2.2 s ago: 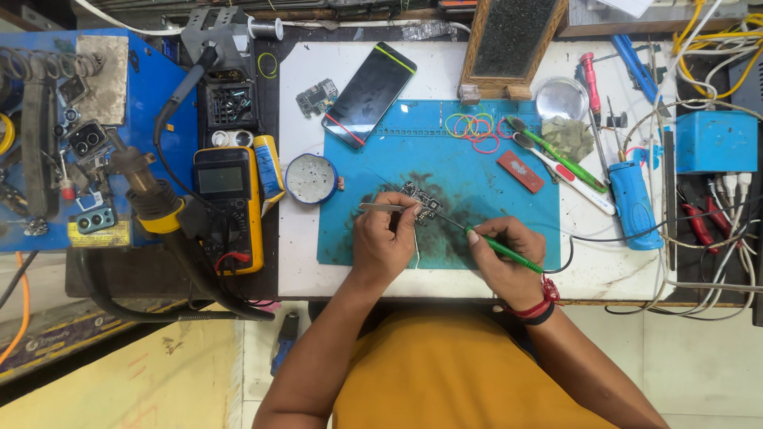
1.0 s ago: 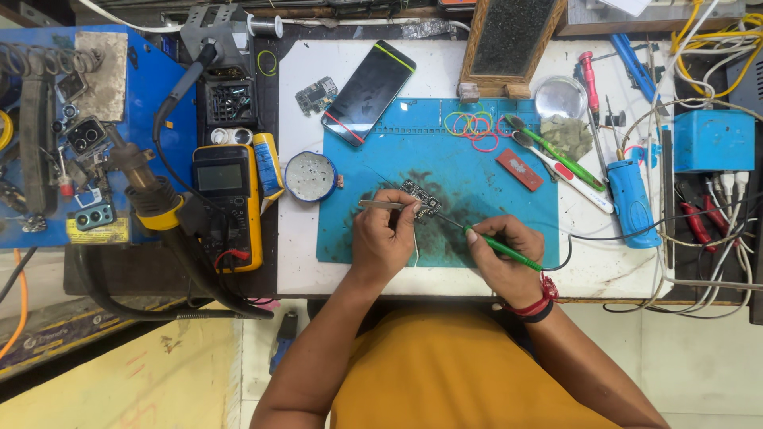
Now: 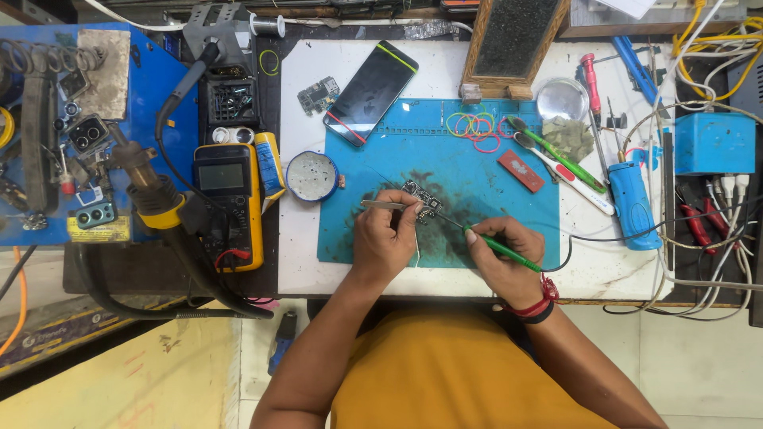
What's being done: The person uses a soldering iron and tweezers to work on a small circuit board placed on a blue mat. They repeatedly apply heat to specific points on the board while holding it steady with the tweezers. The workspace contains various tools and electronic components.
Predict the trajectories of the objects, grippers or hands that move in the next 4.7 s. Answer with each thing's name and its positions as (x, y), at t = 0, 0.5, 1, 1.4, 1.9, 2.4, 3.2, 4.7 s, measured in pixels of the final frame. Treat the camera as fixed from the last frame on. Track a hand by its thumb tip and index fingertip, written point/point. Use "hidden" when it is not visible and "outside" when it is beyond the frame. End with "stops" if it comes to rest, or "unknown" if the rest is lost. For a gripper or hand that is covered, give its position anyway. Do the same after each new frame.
green soldering iron: (490, 242) (490, 242) (491, 243) (491, 243) (491, 243) (501, 235) (484, 222) (500, 231)
metal tweezers: (391, 205) (392, 205) (392, 205) (392, 205) (393, 205) (376, 204) (380, 216) (395, 201)
small black circuit board: (423, 200) (423, 200) (423, 200) (423, 200) (424, 200) (422, 202) (425, 218) (427, 208)
left hand: (419, 203)/(411, 201) (419, 203)/(411, 201) (419, 203)/(412, 201) (419, 203)/(411, 201) (420, 204)/(412, 201) (403, 196)/(396, 192) (410, 214)/(403, 211) (422, 196)/(414, 196)
right hand: (471, 233)/(478, 230) (472, 234)/(477, 230) (472, 234)/(478, 230) (472, 234)/(478, 231) (472, 234)/(478, 230) (482, 226)/(477, 211) (475, 233)/(479, 197) (478, 221)/(486, 219)

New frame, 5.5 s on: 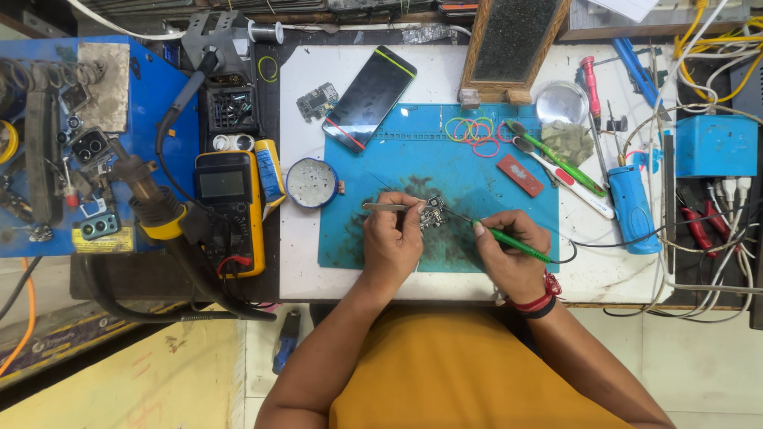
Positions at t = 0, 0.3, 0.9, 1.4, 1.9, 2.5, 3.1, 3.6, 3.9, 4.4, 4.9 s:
green soldering iron: (500, 236) (500, 236) (500, 236) (500, 236) (499, 236) (501, 237) (500, 234) (499, 234) (498, 234) (499, 235) (482, 233)
metal tweezers: (395, 207) (395, 208) (395, 206) (395, 207) (395, 206) (395, 206) (393, 207) (395, 208) (395, 207) (393, 207) (342, 235)
left hand: (422, 202)/(413, 203) (422, 202)/(413, 203) (421, 203)/(413, 202) (421, 202)/(413, 202) (420, 202)/(412, 201) (421, 202)/(413, 202) (420, 202)/(412, 202) (421, 202)/(413, 202) (419, 202)/(413, 202) (420, 203)/(411, 203) (373, 225)/(368, 217)
right hand: (479, 225)/(486, 226) (479, 226)/(487, 225) (479, 226)/(486, 225) (480, 225)/(486, 226) (479, 224)/(486, 225) (480, 225)/(487, 224) (480, 224)/(487, 224) (479, 224)/(484, 222) (478, 225)/(482, 222) (479, 224)/(485, 223) (459, 237)/(465, 212)

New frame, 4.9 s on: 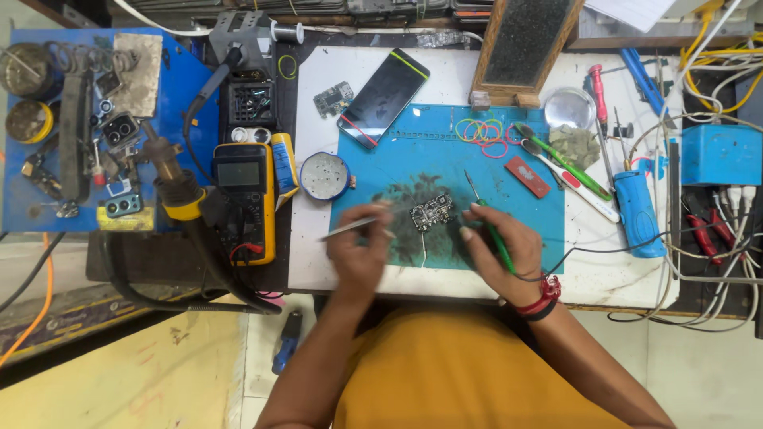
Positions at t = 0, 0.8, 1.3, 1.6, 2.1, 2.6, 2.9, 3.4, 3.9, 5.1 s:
green soldering iron: (491, 228) (489, 221) (488, 220) (489, 221) (483, 218) (483, 215) (509, 240) (510, 229) stops
metal tweezers: (354, 225) (293, 188) (292, 188) (287, 191) (322, 207) (379, 200) (395, 200) (401, 202) stops
left hand: (384, 217)/(380, 209) (317, 176)/(312, 173) (317, 174)/(311, 173) (310, 176)/(304, 175) (348, 195)/(340, 194) (409, 198)/(402, 198) (424, 195)/(418, 196) stops
right hand: (468, 232)/(476, 206) (462, 226)/(471, 201) (462, 226)/(471, 201) (463, 228)/(472, 202) (462, 231)/(466, 197) (461, 213)/(468, 181) (493, 229)/(491, 214) (492, 220)/(498, 218) (487, 221)/(492, 221) (488, 222)/(492, 221)

